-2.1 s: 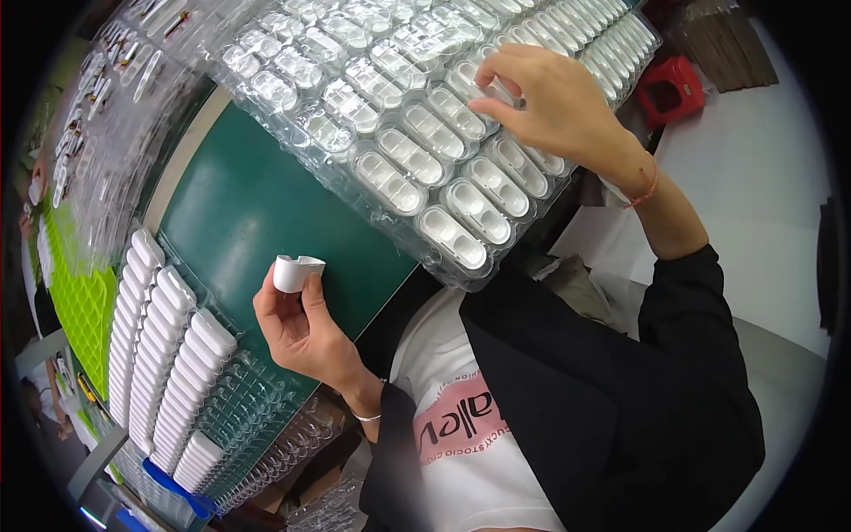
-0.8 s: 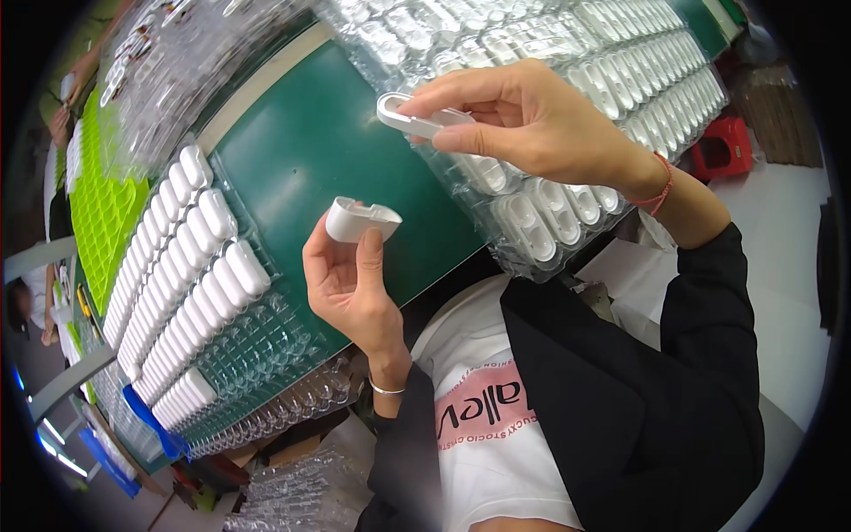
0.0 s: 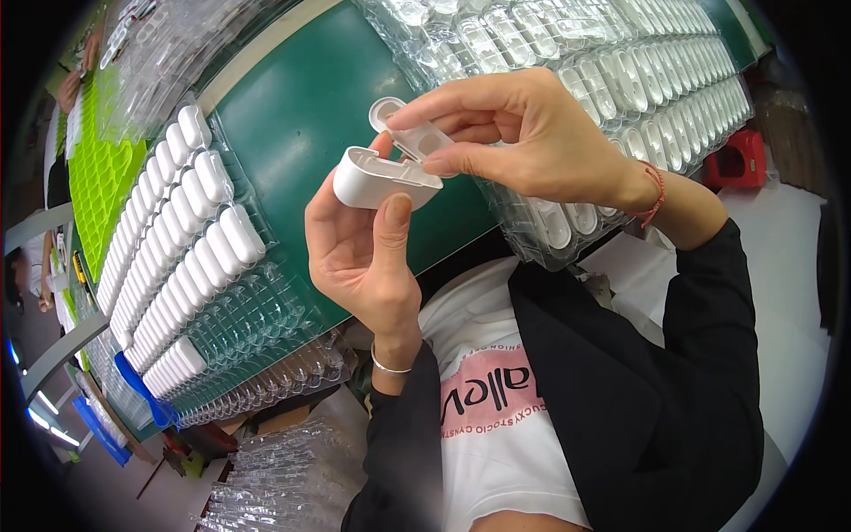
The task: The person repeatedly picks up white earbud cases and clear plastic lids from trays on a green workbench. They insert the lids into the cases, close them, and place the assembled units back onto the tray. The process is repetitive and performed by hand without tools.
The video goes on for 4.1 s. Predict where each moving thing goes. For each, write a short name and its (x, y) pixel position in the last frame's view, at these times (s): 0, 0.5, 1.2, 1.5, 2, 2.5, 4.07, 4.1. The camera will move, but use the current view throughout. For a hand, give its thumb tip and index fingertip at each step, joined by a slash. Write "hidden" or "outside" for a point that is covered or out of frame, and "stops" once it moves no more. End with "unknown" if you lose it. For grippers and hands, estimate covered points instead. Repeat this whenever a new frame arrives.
white earbud case body: (386, 181) (389, 183) (374, 194) (376, 196) (384, 189) (389, 188) (413, 200) (413, 200)
white earbud case lid: (411, 130) (412, 132) (409, 137) (411, 140) (413, 137) (417, 138) (421, 154) (421, 154)
left hand: (397, 192)/(345, 157) (405, 196)/(349, 161) (387, 207)/(336, 175) (372, 217)/(344, 173) (386, 210)/(348, 165) (399, 209)/(353, 161) (404, 223)/(370, 163) (399, 227)/(369, 164)
right hand: (439, 160)/(395, 123) (442, 159)/(399, 122) (441, 157)/(395, 123) (444, 168)/(394, 125) (446, 168)/(398, 128) (448, 167)/(399, 131) (453, 154)/(426, 153) (451, 159)/(426, 158)

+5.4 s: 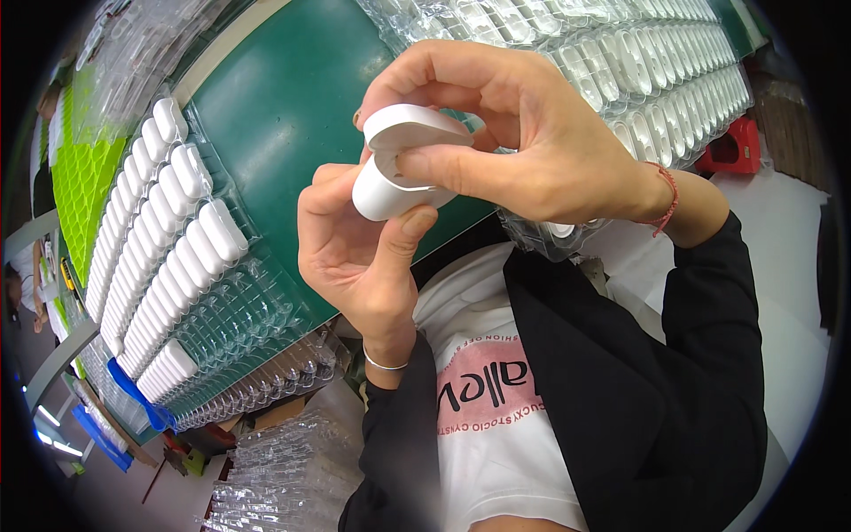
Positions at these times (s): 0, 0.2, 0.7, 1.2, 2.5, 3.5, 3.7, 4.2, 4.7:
white earbud case body: (396, 190) (401, 193) (389, 197) (398, 195) outside hidden hidden hidden hidden
white earbud case lid: (416, 128) (420, 132) (389, 139) (394, 143) hidden hidden hidden hidden hidden
white earbud case body: (182, 358) (182, 358) (182, 358) (182, 358) (182, 358) (489, 219) (422, 218) (390, 222) (343, 198)
white earbud case lid: hidden hidden hidden hidden hidden (641, 71) (645, 61) (656, 49) (376, 99)
left hand: (433, 208)/(368, 171) (441, 213)/(372, 175) (363, 235)/(333, 164) (402, 226)/(362, 173) (278, 348)/(263, 349) (477, 237)/(463, 202) (437, 237)/(393, 207) (410, 241)/(358, 211) (354, 219)/(302, 176)
right hand: (413, 167)/(377, 124) (411, 173)/(379, 131) (427, 160)/(352, 83) (423, 152)/(351, 121) unknown

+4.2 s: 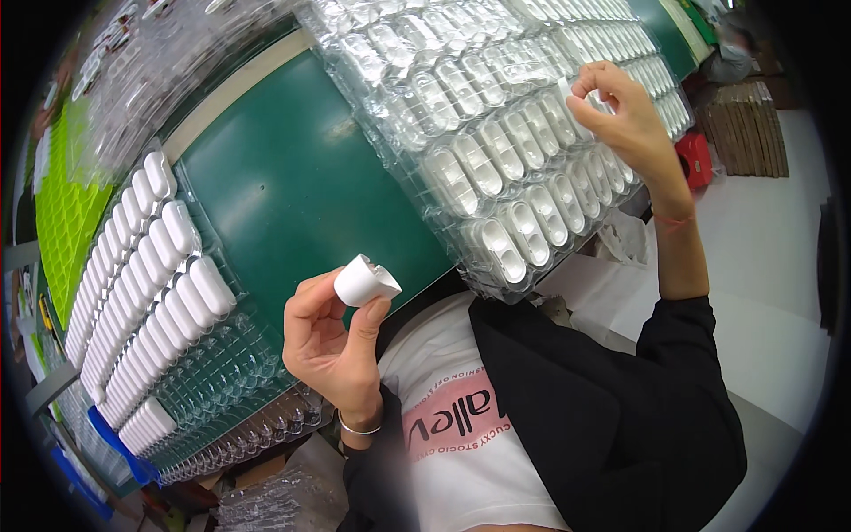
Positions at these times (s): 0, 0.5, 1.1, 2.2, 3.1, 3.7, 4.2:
white earbud case body: (364, 282) (327, 263) (344, 269) (352, 248) (357, 252) (306, 229) outside
white earbud case lid: (592, 101) (354, 180) (359, 205) (355, 205) (352, 207) (298, 182) outside
left hand: (383, 297)/(336, 273) (338, 281)/(291, 243) (362, 281)/(303, 253) (340, 270)/(321, 220) (349, 282)/(316, 222) (312, 243)/(293, 214) (322, 318)/(301, 296)
right hand: (570, 103)/(571, 101) (380, 225)/(356, 189) (391, 236)/(361, 209) (377, 218)/(353, 203) (380, 212)/(371, 209) (357, 228)/(318, 219) outside

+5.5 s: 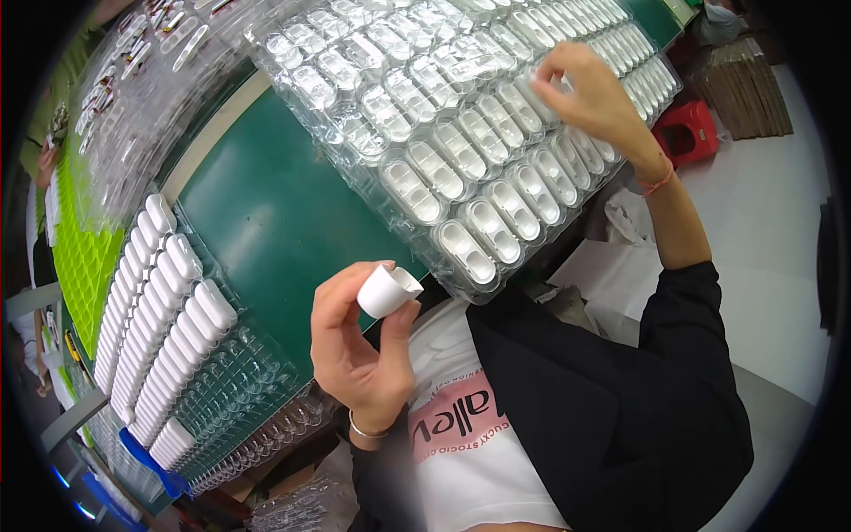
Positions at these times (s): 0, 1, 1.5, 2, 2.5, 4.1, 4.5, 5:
white earbud case body: (388, 291) (309, 278) (315, 277) (302, 282) (322, 273) (290, 289) (207, 158) outside
white earbud case lid: (552, 88) (283, 247) (286, 245) (283, 254) (287, 254) (242, 267) (170, 133) outside
left hand: (407, 300)/(362, 270) (336, 292)/(278, 257) (343, 287)/(285, 256) (317, 299)/(280, 262) (333, 290)/(303, 251) (331, 290)/(297, 269) (330, 258)/(308, 239) (368, 256)/(361, 244)
right hand: (538, 78)/(548, 72) (359, 249)/(319, 233) (358, 248)/(321, 237) (350, 245)/(322, 232) (352, 242)/(322, 233) (333, 253)/(305, 249) (301, 127)/(277, 121) outside

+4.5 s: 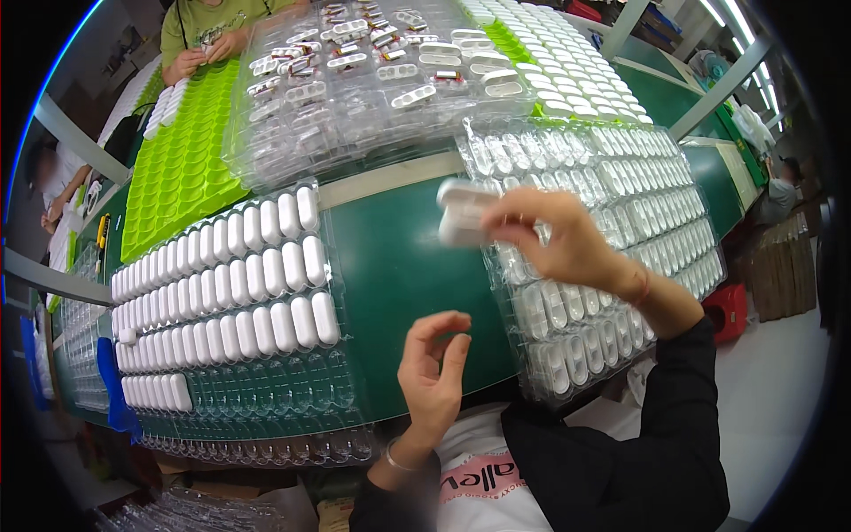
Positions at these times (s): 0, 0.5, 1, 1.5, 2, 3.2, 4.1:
white earbud case body: (465, 226) (456, 19) (453, 32) (453, 32) (453, 32) hidden hidden
white earbud case lid: (468, 194) (455, 11) (451, 24) (451, 24) (451, 24) hidden hidden
white case insert with battery: (448, 78) (448, 78) (448, 78) (435, 64) (431, 201) (408, 315) (404, 292)
left hand: (462, 336)/(451, 314) (475, 347)/(474, 335) (478, 344)/(473, 333) (481, 341)/(478, 329) (481, 342)/(479, 334) (413, 342)/(381, 304) (204, 405)/(186, 400)
right hand: (500, 236)/(490, 224) (473, 19)/(468, 18) (450, 56)/(447, 53) (433, 73)/(428, 61) (452, 208)/(433, 169) (435, 310)/(420, 298) (420, 290)/(412, 275)

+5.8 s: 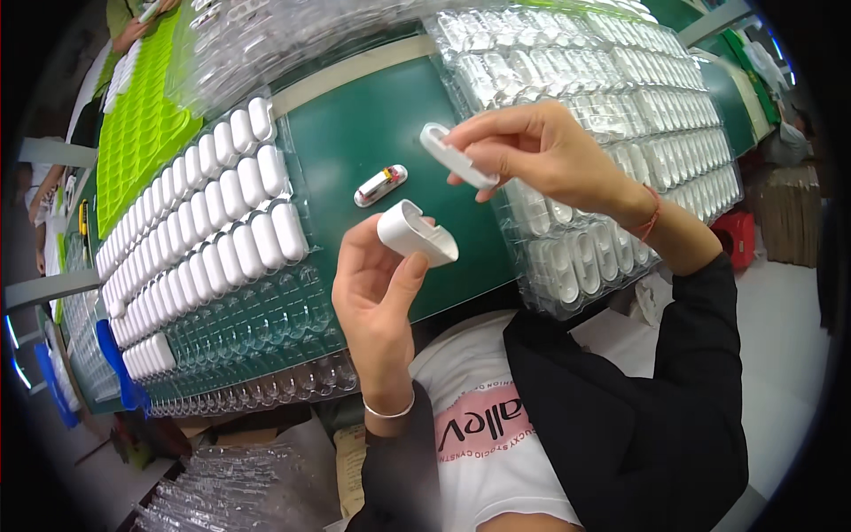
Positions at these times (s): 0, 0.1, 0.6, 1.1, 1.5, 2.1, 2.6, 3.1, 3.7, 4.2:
white earbud case body: (416, 234) (408, 230) (406, 235) (410, 233) (405, 242) (411, 247) (402, 246) (427, 238) (439, 252) (387, 234)
white earbud case lid: (457, 156) (444, 178) (437, 188) (436, 195) (436, 201) (439, 208) (437, 207) (443, 204) (441, 212) (387, 198)
left hand: (423, 252)/(394, 213) (413, 246)/(385, 205) (408, 251)/(378, 205) (409, 252)/(376, 207) (407, 260)/(372, 215) (414, 265)/(378, 216) (401, 264)/(372, 219) (425, 257)/(399, 215) (446, 274)/(411, 227) (404, 253)/(367, 230)
right hand: (470, 155)/(445, 148) (458, 185)/(438, 170) (458, 219)/(436, 189) (460, 224)/(434, 200) (460, 232)/(435, 201) (458, 235)/(441, 215) (458, 226)/(440, 211) (458, 217)/(447, 209) (461, 225)/(458, 220) (430, 246)/(410, 227)

